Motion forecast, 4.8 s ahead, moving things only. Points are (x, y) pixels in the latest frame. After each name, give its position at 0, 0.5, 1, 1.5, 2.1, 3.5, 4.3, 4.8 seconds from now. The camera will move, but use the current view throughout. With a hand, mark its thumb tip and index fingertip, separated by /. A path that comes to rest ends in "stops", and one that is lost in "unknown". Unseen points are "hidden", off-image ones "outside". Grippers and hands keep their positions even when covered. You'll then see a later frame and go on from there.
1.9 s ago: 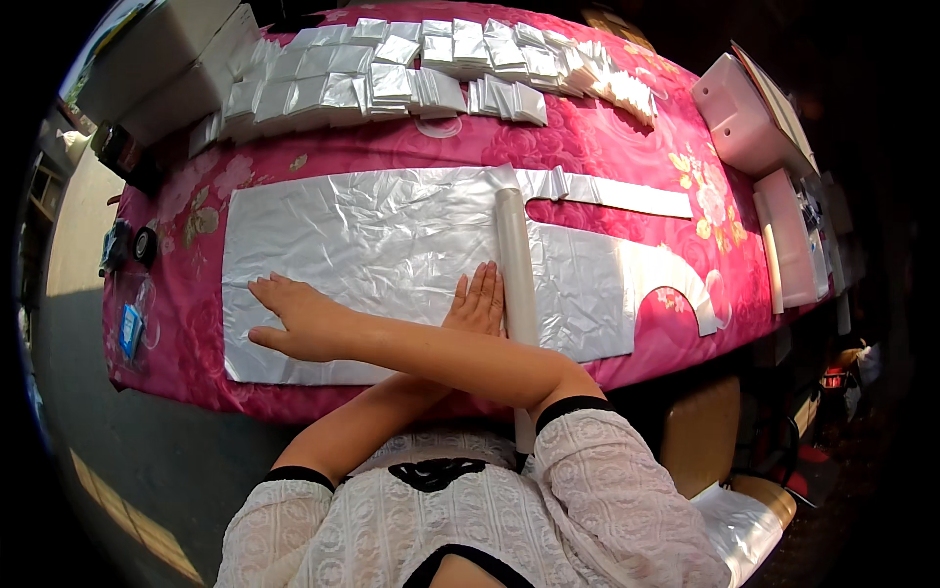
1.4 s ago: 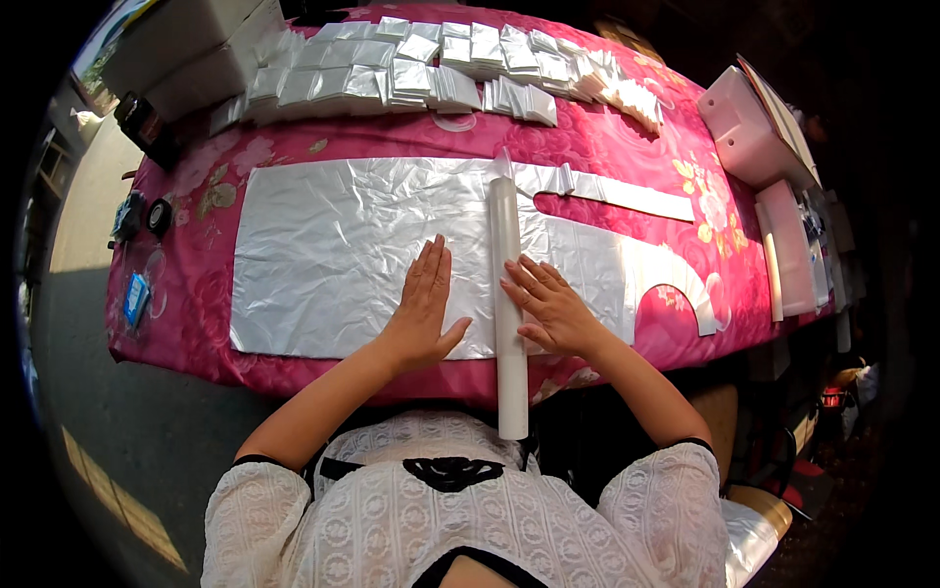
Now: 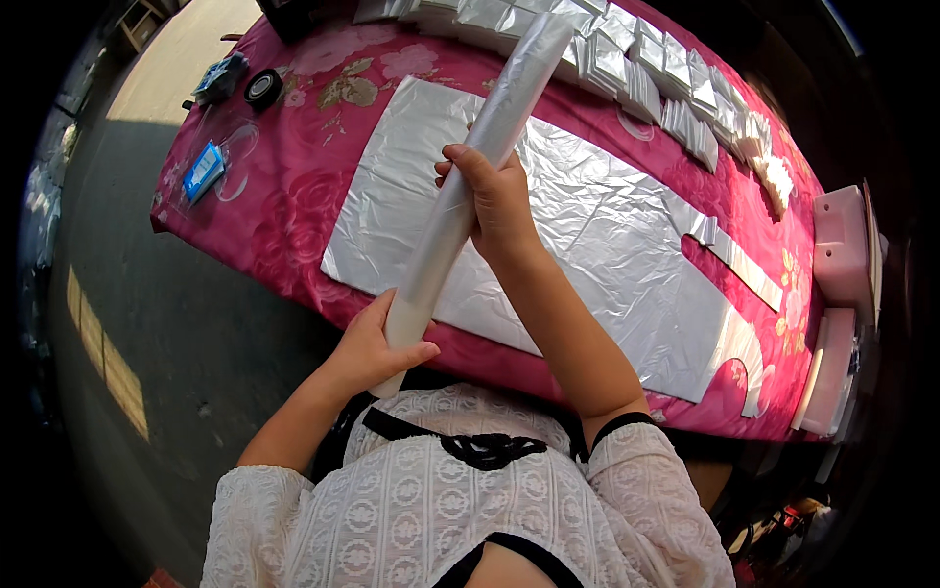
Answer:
white plastic tube: (460, 206) (523, 264) (477, 316) (467, 324) (497, 334) (560, 326) (599, 194) (599, 194)
thin translucent plastic bag: (486, 147) (563, 222) (522, 286) (523, 290) (566, 263) (553, 271) (557, 283) (558, 305)
left hand: (431, 353)/(428, 310) (486, 361)/(501, 338) (429, 370)/(449, 389) (411, 400)/(433, 398) (450, 346)/(469, 314) (510, 389)/(540, 356) (489, 386)/(511, 377) (530, 355)/(550, 280)
right hand: (456, 150)/(465, 133) (532, 235)/(533, 214) (629, 200)/(624, 192) (595, 224)/(593, 233) (638, 201)/(635, 206) (581, 341)/(583, 307) (559, 354)/(543, 324) (569, 322)/(567, 303)

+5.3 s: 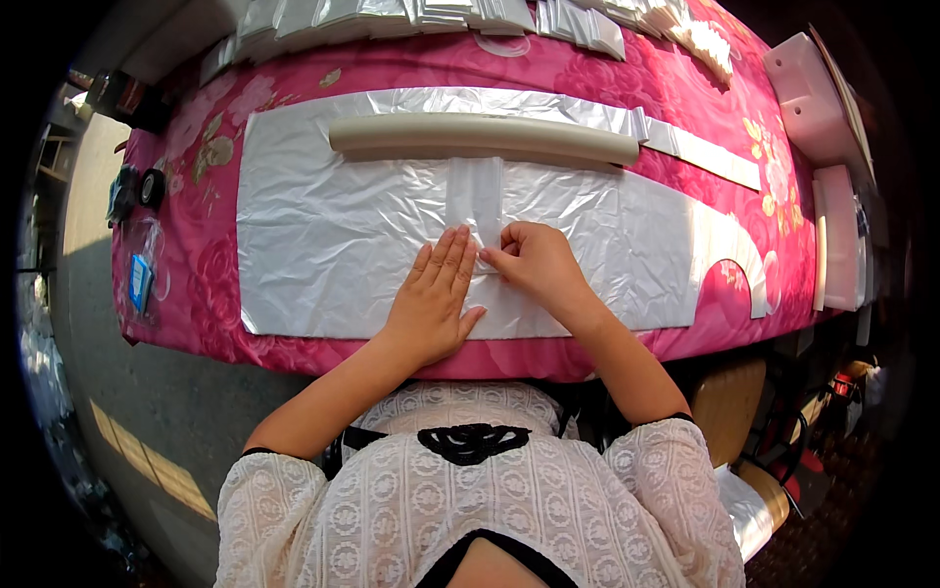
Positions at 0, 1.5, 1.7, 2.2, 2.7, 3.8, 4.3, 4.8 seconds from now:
thin translucent plastic bag: (474, 235) (455, 252) (455, 250) (465, 255) (472, 244) (586, 81) (608, 48) (627, 44)
left hand: (476, 309)/(470, 242) (447, 278)/(406, 224) (442, 281)/(412, 216) (499, 305)/(454, 222) (436, 340)/(432, 312) (419, 315)/(427, 302) (434, 320)/(444, 307) (444, 364)/(453, 350)
right hand: (488, 254)/(500, 250) (481, 259)/(491, 266) (481, 259)/(492, 267) (478, 272)/(492, 272) (434, 260)/(431, 211) (597, 93)/(589, 89) (619, 53)/(632, 56) (603, 177)/(608, 156)

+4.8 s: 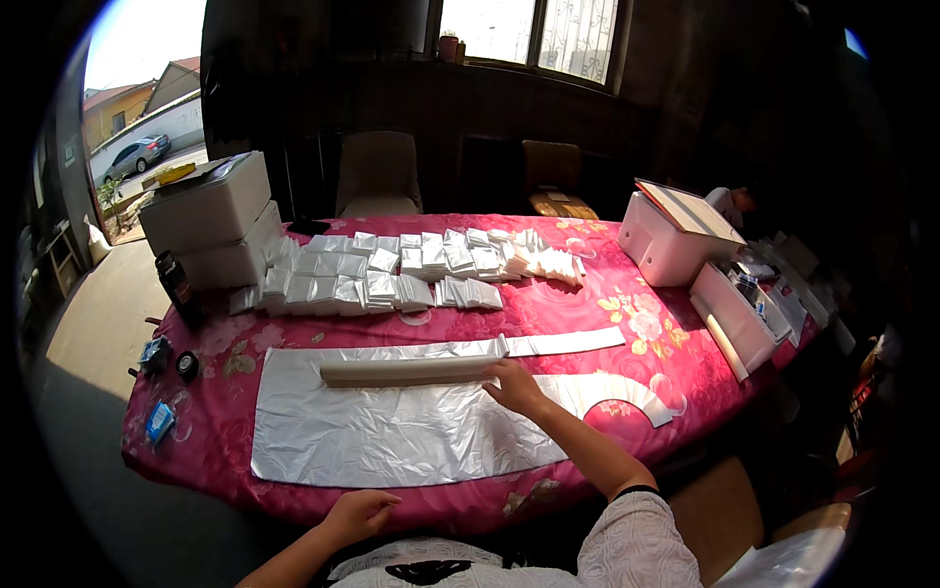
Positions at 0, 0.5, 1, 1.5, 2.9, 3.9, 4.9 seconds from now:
white plastic tube: (411, 372) (411, 372) (415, 377) (462, 428) (475, 418) (479, 441) (477, 435)
thin translucent plastic bag: hidden hidden hidden hidden (432, 432) (439, 422) (478, 406)
left hand: (393, 511)/(399, 502) (365, 528)/(372, 520) (375, 499)/(383, 490) (472, 469)/(459, 418) (372, 438)/(375, 441) (455, 438)/(466, 417) (461, 457)/(458, 419)
right hand: (484, 387)/(484, 374) (481, 397)/(487, 383) (477, 413)/(499, 404) (493, 466)/(503, 454) (450, 501)/(448, 472) (497, 524)/(503, 525) (533, 332)/(516, 330)

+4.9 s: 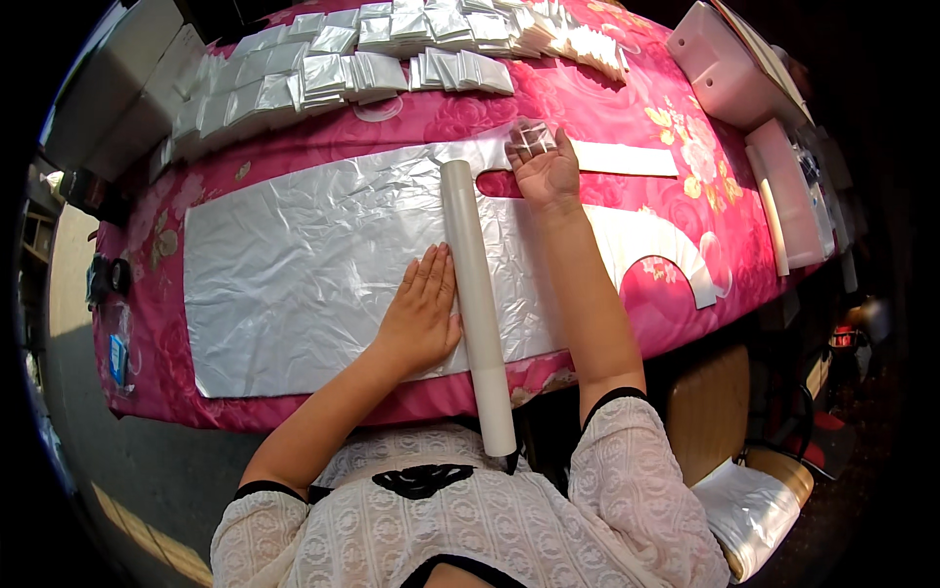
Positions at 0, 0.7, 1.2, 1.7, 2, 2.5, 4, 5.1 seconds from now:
white plastic tube: (476, 301) (476, 301) (476, 301) (476, 301) (476, 301) (476, 301) (284, 323) (194, 337)
thin translucent plastic bag: (477, 235) (329, 225) (334, 262) (322, 282) (325, 294) (408, 261) (284, 283) (198, 269)
left hand: (453, 316)/(448, 257) (473, 311)/(461, 254) (435, 325)/(435, 275) (242, 329)/(239, 312) (241, 329)/(241, 316) (215, 312)/(213, 299) (256, 429)/(247, 404) (224, 450)/(274, 399)
right hand: (564, 128)/(537, 121) (180, 267)/(197, 218) (253, 358)/(225, 333) (277, 272)/(296, 259) (300, 234)/(317, 232) (716, 210)/(712, 211) (330, 335)/(296, 292) (168, 275)/(190, 256)

